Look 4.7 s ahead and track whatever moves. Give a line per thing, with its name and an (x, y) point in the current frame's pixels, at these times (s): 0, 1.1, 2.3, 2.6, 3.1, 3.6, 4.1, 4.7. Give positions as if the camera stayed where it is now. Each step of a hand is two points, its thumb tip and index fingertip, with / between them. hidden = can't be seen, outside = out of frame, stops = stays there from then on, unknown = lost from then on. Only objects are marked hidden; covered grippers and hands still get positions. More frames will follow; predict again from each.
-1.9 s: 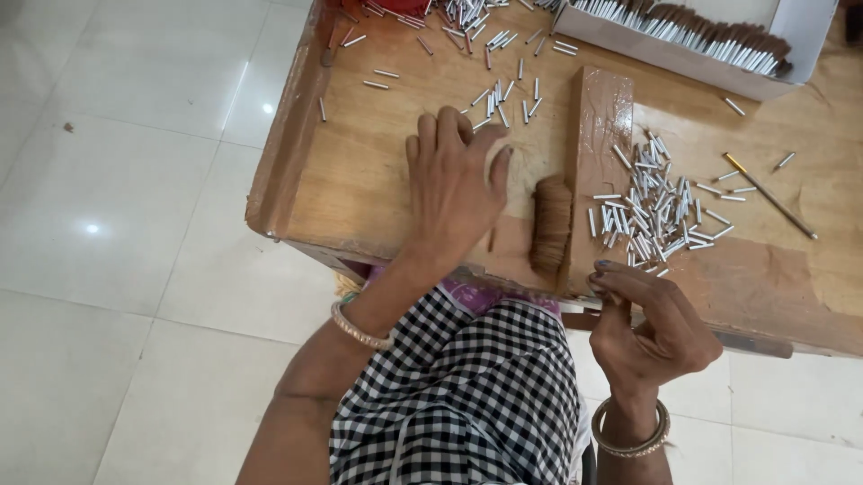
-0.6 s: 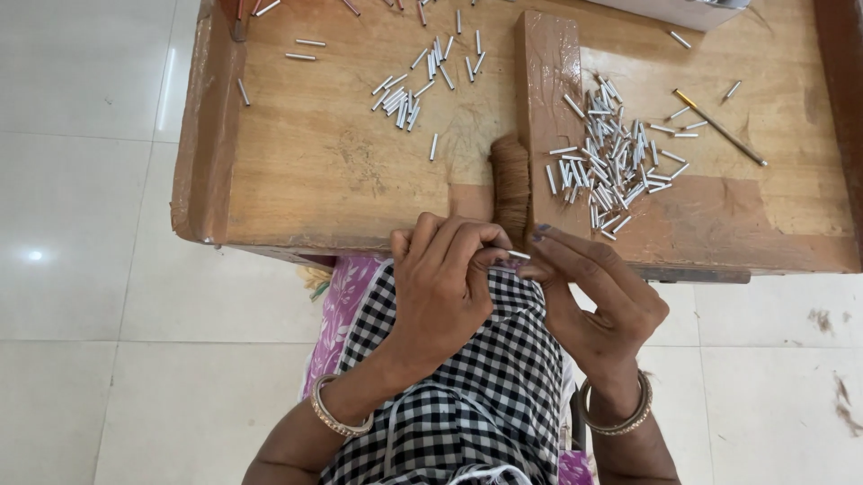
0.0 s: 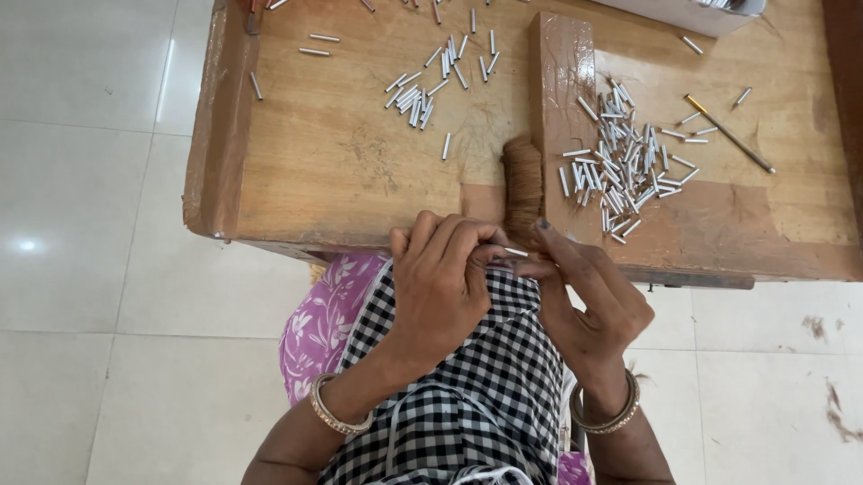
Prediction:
small silver metal tube: (446, 145) (446, 145) (446, 145) (446, 145) (439, 146) (545, 258) (531, 257) (525, 264)
left hand: (490, 241)/(492, 241) (512, 276)/(492, 207) (540, 265)/(533, 256) (536, 272)/(534, 265) (449, 151)/(435, 136) (526, 250)/(527, 243) (510, 246)/(512, 243) (509, 257)/(507, 257)
right hand: (547, 251)/(546, 225) (526, 233)/(531, 225) (549, 259)/(557, 248) (573, 250)/(563, 251) (578, 244)/(565, 239) (570, 249)/(570, 244) (570, 250)/(557, 249) (556, 258)/(552, 259)

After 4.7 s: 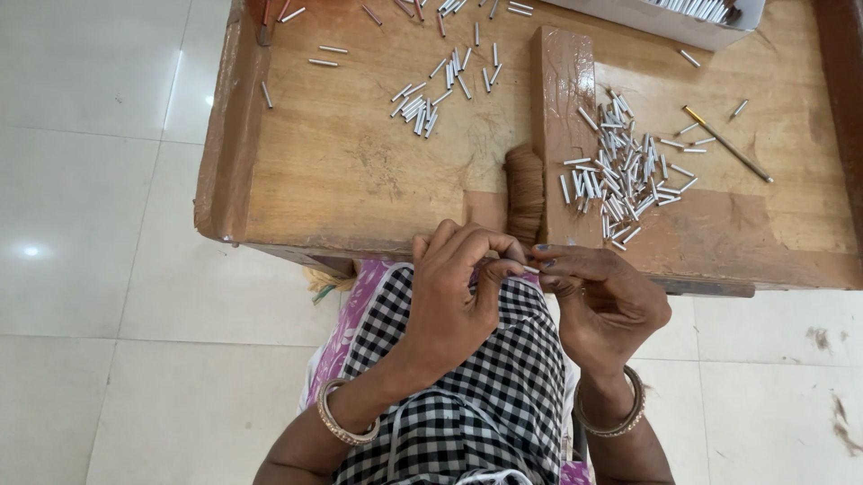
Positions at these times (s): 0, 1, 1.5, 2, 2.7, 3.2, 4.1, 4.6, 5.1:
small silver metal tube: (529, 269) (514, 257) (508, 255) (503, 254) (510, 273) (518, 271) hidden hidden hidden
left hand: (512, 262)/(511, 262) (490, 251)/(494, 245) (492, 256)/(498, 246) (485, 255)/(489, 250) (497, 266)/(500, 262) (495, 266)/(502, 269) (510, 269)/(494, 206) (524, 238)/(523, 216) (542, 254)/(539, 245)
right hand: (559, 264)/(555, 265) (543, 260)/(529, 244) (525, 252)/(521, 253) (532, 257)/(527, 239) (535, 263)/(531, 263) (523, 283)/(552, 241) (530, 240)/(535, 232) (544, 236)/(549, 228) (560, 258)/(579, 242)

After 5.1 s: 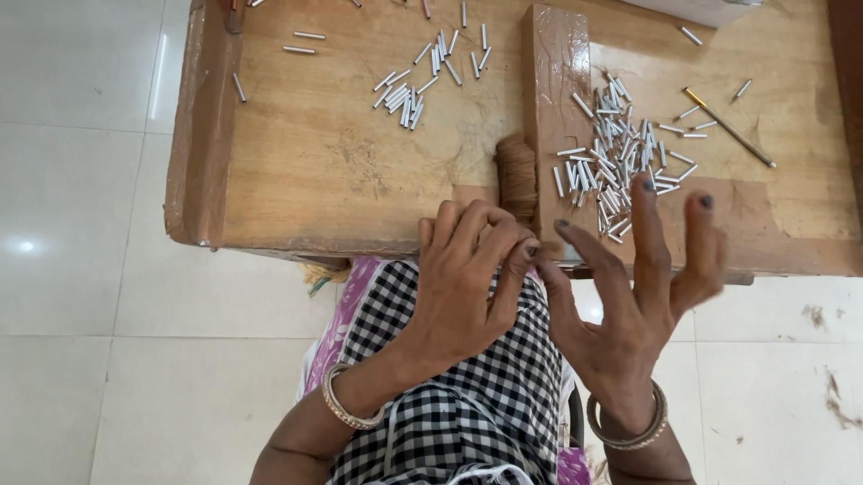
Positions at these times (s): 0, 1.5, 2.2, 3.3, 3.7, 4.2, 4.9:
small silver metal tube: hidden (517, 238) (518, 259) (504, 251) (515, 265) (514, 271) hidden
left hand: (529, 251)/(527, 242) (491, 233)/(503, 228) (491, 248)/(498, 240) (483, 249)/(488, 243) (485, 260)/(498, 257) (482, 267)/(499, 266) (497, 264)/(487, 190)
right hand: (549, 254)/(568, 237) (560, 260)/(557, 254) (557, 255)/(545, 248) (530, 256)/(534, 245) (534, 258)/(534, 261) (538, 262)/(533, 264) (576, 218)/(591, 206)

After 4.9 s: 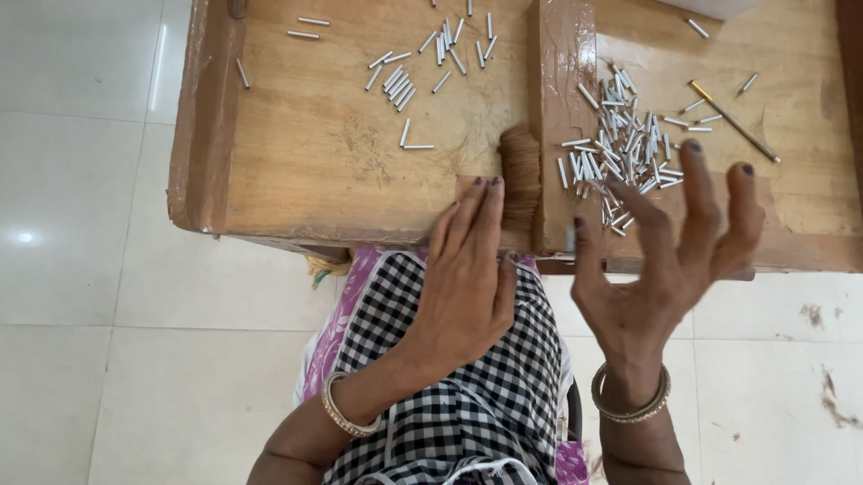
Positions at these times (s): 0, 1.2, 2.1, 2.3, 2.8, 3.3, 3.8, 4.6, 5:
small silver metal tube: (419, 147) (419, 147) (418, 167) (524, 243) (537, 264) (527, 264) (517, 263) (516, 273) hidden
left hand: (503, 261)/(495, 186) (549, 250)/(545, 238) (409, 162)/(408, 156) (498, 235)/(500, 226) (507, 253)/(509, 247) (498, 245)/(498, 244) (492, 250)/(494, 246) (493, 257)/(498, 262) (512, 259)/(496, 189)
right hand: (583, 216)/(598, 204) (576, 243)/(571, 238) (571, 249)/(557, 244) (558, 258)/(553, 248) (574, 256)/(558, 254) (546, 262)/(531, 247) (558, 250)/(540, 246) (550, 264)/(540, 265) (554, 207)/(563, 202)

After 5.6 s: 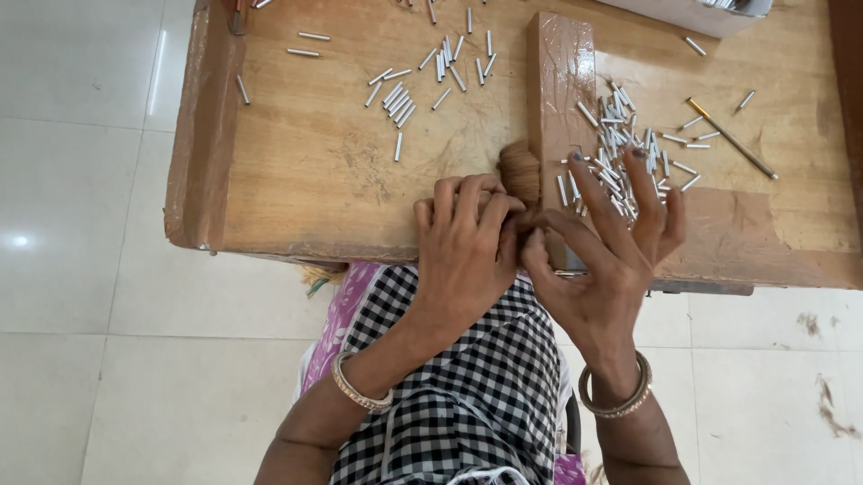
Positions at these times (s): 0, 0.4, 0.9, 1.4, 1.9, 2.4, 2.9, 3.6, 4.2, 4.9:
small silver metal tube: (398, 147) (398, 147) (398, 147) (399, 153) (537, 275) (526, 264) (521, 262) (509, 258) (521, 278) (517, 292)
left hand: (517, 227)/(513, 206) (528, 248)/(524, 239) (529, 281)/(525, 271) (403, 162)/(384, 142) (511, 263)/(519, 256) (496, 251)/(502, 249) (501, 251)/(500, 248) (479, 260)/(494, 248) (495, 269)/(508, 267) (491, 282)/(504, 285)
right hand: (531, 231)/(536, 223) (549, 249)/(566, 227) (571, 254)/(560, 260) (562, 258)/(549, 251) (567, 261)/(566, 259) (539, 268)/(554, 247) (548, 262)/(541, 242) (533, 279)/(547, 261) (546, 270)/(540, 275) (539, 280)/(534, 292)

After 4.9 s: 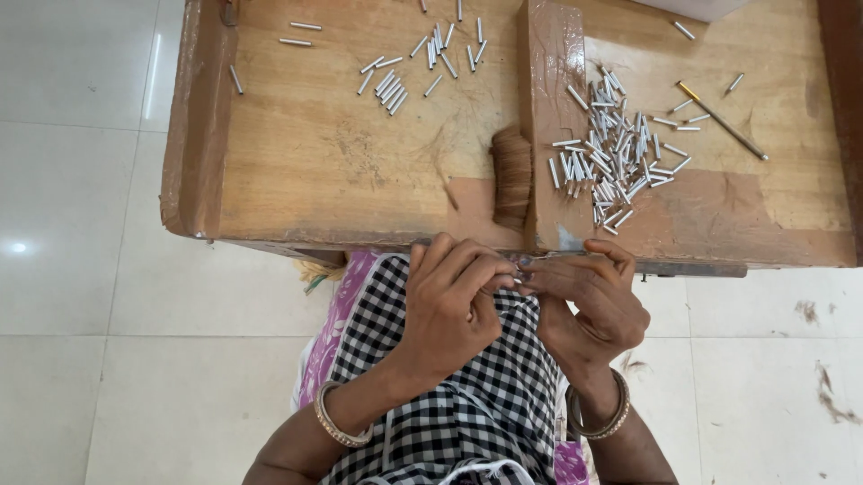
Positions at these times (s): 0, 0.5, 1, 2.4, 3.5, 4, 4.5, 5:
small silver metal tube: hidden hidden hidden hidden (532, 264) (515, 254) (510, 253) (515, 269)
left hand: (491, 272)/(505, 275) (507, 253)/(490, 185) (517, 219)/(515, 201) (411, 125)/(390, 98) (513, 252)/(516, 249) (490, 247)/(499, 245) (483, 247)/(489, 243) (492, 259)/(504, 258)
right hand: (539, 269)/(534, 281) (519, 218)/(522, 209) (542, 223)/(545, 218) (579, 245)/(563, 239) (563, 250)/(561, 256) (540, 260)/(540, 247) (537, 252)/(534, 230) (548, 259)/(536, 262)

